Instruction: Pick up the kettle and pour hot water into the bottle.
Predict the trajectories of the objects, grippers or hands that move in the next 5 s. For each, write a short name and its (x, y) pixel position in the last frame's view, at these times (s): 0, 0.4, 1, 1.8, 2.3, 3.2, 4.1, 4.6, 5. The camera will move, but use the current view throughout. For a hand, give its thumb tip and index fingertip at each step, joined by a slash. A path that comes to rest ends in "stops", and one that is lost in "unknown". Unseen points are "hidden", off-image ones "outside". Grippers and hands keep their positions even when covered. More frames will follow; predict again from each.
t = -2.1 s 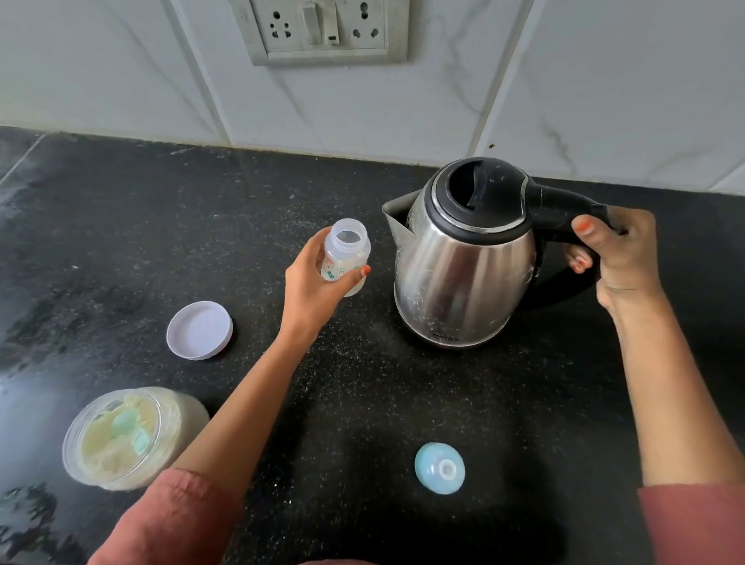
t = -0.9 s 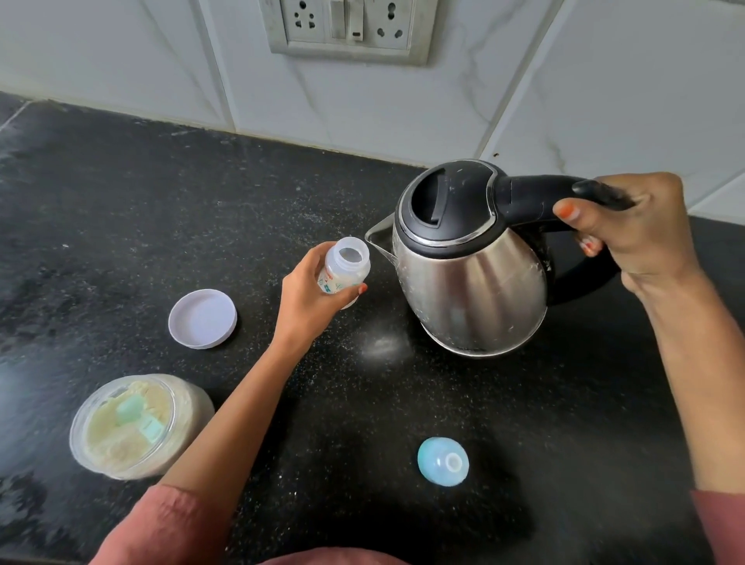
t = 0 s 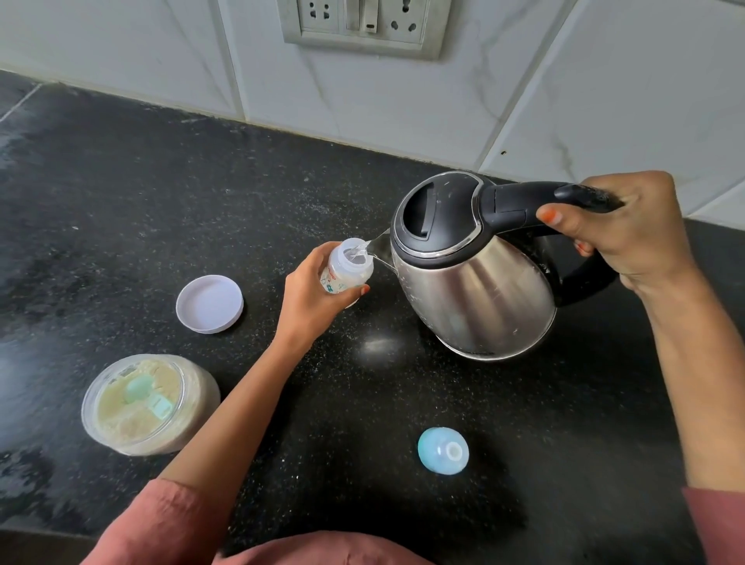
steel electric kettle with black handle: (475, 268) (478, 267) (478, 262) (483, 258) (482, 255) (484, 258) (483, 266) (488, 260) (512, 260)
right hand: (552, 189)/(554, 210) (556, 185)/(555, 212) (565, 178)/(558, 212) (565, 182)/(566, 212) (556, 179)/(565, 208) (572, 168)/(562, 179) (585, 187)/(574, 204) (608, 190)/(596, 215) (652, 204)/(634, 242)

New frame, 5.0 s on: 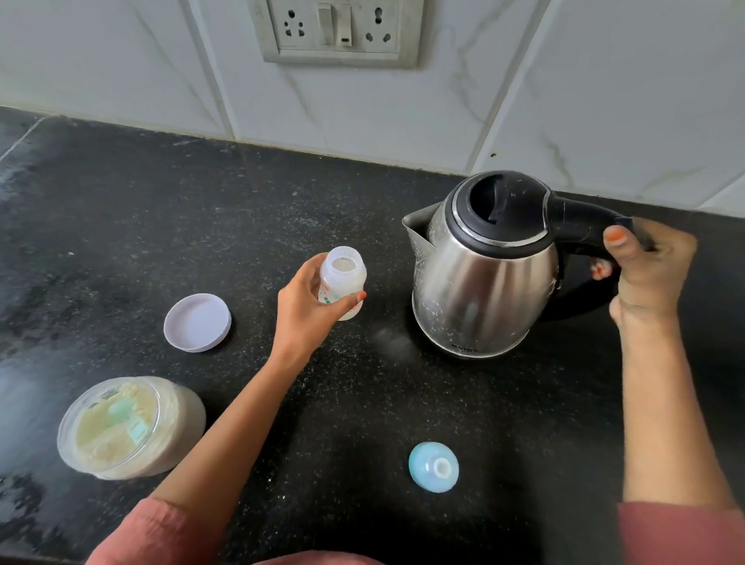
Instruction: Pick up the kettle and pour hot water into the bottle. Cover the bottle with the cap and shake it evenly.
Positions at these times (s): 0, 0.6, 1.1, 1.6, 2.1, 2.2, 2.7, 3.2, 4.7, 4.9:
steel electric kettle with black handle: (489, 267) (499, 255) (502, 259) stops
clear baby bottle with colorful print: (342, 281) (341, 286) (350, 291) (347, 319) (326, 404) (326, 420) (323, 448) stops
blue bottle cap with clear dome: (433, 467) (433, 467) (433, 467) (433, 467) (433, 467) (433, 467) (409, 452) (323, 438) (331, 423) (330, 423)
left hand: (362, 296)/(335, 254) (361, 302)/(334, 259) (369, 307)/(343, 263) (369, 337)/(341, 286) (346, 426)/(327, 370) (347, 440)/(327, 387) (345, 468)/(326, 417) (344, 467)/(330, 404) (343, 459)/(328, 404) (341, 459)/(327, 403)
right hand: (623, 202)/(609, 243) (659, 212)/(622, 231) (661, 210)/(617, 225) (618, 277)/(661, 255) (388, 499)/(411, 431) (390, 500)/(408, 433) (389, 476)/(414, 416) (316, 461)/(310, 385) (312, 459)/(337, 393) (298, 467)/(335, 380)

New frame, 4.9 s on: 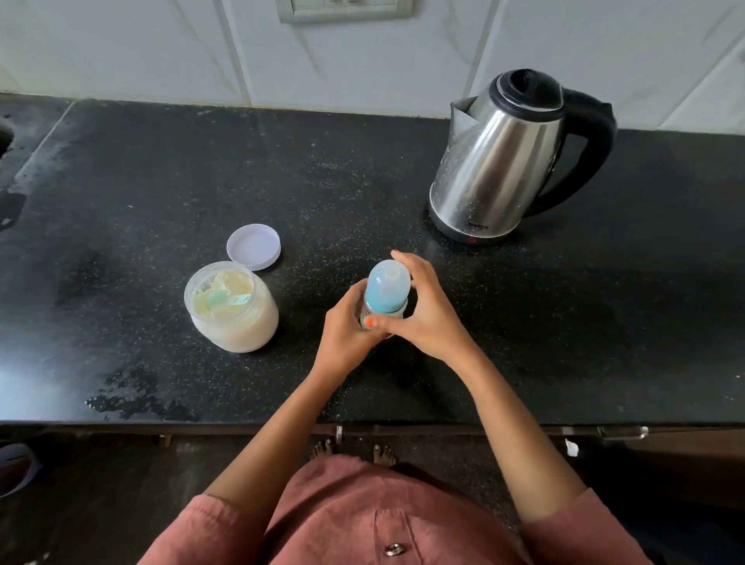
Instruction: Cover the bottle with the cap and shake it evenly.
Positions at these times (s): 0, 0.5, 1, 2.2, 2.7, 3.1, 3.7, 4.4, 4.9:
clear baby bottle with colorful print: (382, 316) (383, 314) (384, 314) (382, 316) (419, 277) (417, 286) (391, 276) (397, 270) (408, 267)
blue bottle cap with clear dome: (388, 287) (388, 286) (389, 285) (387, 288) (450, 264) (436, 248) (440, 224) (439, 245) (464, 229)
left hand: (397, 321)/(381, 277) (394, 321)/(379, 279) (397, 322)/(381, 279) (389, 337)/(378, 278) (349, 309)/(341, 277) (347, 317)/(330, 297) (337, 322)/(329, 297) stops
right hand: (368, 320)/(387, 256) (363, 319)/(389, 264) (367, 312)/(385, 265) (364, 324)/(384, 275) (442, 250)/(419, 253) (400, 287)/(432, 233) (389, 253)/(403, 233) (418, 239)/(402, 240) (420, 245)/(421, 233)

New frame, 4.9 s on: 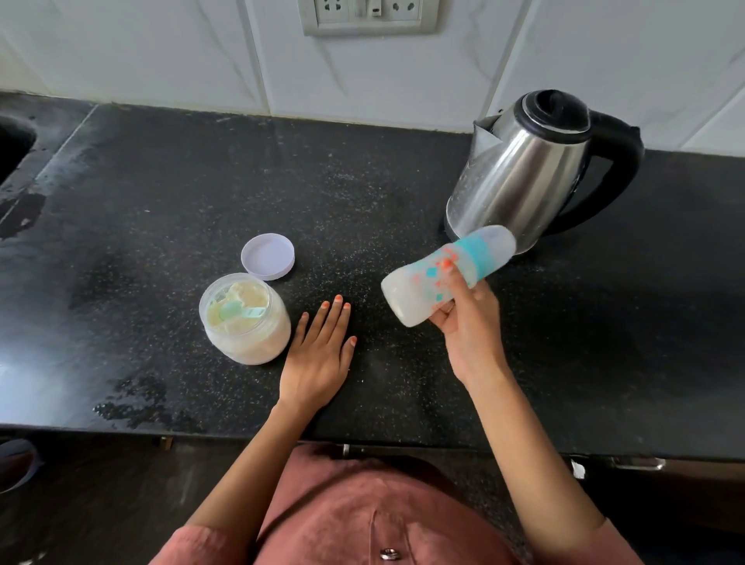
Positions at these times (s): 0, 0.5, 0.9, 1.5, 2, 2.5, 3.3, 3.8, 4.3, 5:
clear baby bottle with colorful print: (426, 287) (422, 300) (437, 273) (421, 306) (446, 279) (407, 328) (399, 339) (436, 284) (404, 327) (432, 285)
blue bottle cap with clear dome: (485, 250) (466, 238) (494, 232) (465, 246) (501, 242) (449, 263) (434, 269) (498, 246) (443, 256) (493, 239)
right hand: (440, 266)/(441, 252) (431, 268)/(435, 250) (450, 250)/(453, 238) (427, 271)/(434, 257) (471, 253)/(466, 244) (420, 295)/(419, 278) (405, 311)/(408, 285) (467, 261)/(458, 248) (404, 305)/(413, 272) (455, 255)/(451, 243)

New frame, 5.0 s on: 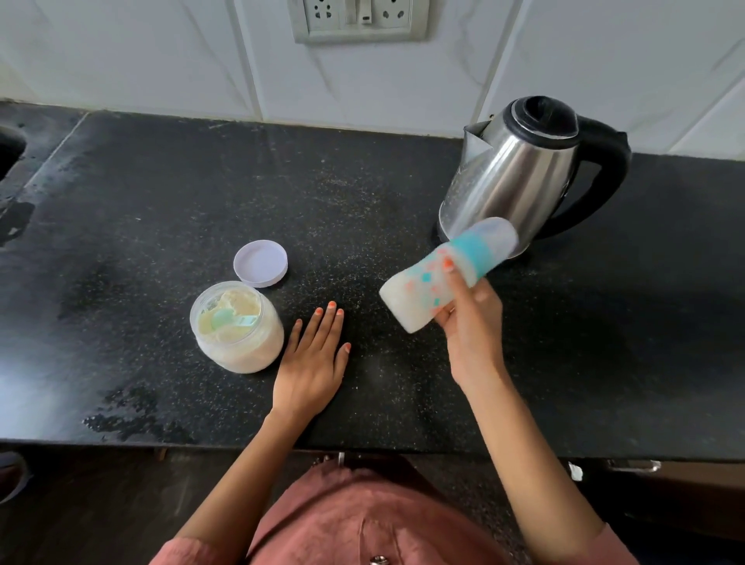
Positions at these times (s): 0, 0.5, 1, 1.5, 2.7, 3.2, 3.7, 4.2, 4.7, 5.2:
clear baby bottle with colorful print: (424, 291) (386, 351) (430, 290) (405, 319) (401, 347) (432, 290) (393, 344) (425, 302) (413, 312) (396, 348)
blue bottle cap with clear dome: (484, 245) (414, 281) (489, 249) (455, 262) (435, 277) (497, 258) (427, 277) (478, 259) (463, 263) (420, 276)
right hand: (446, 262)/(443, 249) (388, 316)/(390, 298) (453, 259)/(453, 251) (418, 283)/(422, 272) (402, 314)/(409, 293) (453, 269)/(449, 255) (394, 316)/(397, 293) (442, 269)/(438, 258) (426, 281)/(426, 271) (399, 314)/(394, 294)

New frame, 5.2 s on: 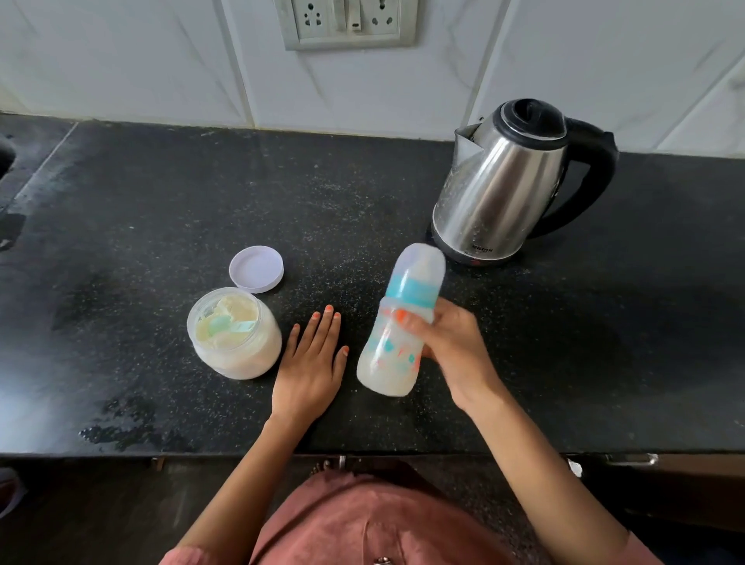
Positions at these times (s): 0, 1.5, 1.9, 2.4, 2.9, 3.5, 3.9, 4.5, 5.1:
clear baby bottle with colorful print: (395, 348) (413, 328) (416, 316) (405, 329) (409, 333) (392, 347) (386, 363) (416, 313) (422, 312)
blue bottle cap with clear dome: (417, 276) (453, 269) (465, 269) (454, 272) (449, 270) (425, 278) (406, 291) (467, 267) (467, 259)
right hand: (397, 314)/(392, 295) (425, 289)/(424, 279) (437, 279)/(431, 274) (421, 294)/(418, 280) (427, 293)/(421, 282) (398, 313)/(400, 294) (377, 327)/(384, 311) (425, 283)/(429, 273) (436, 275)/(437, 267)

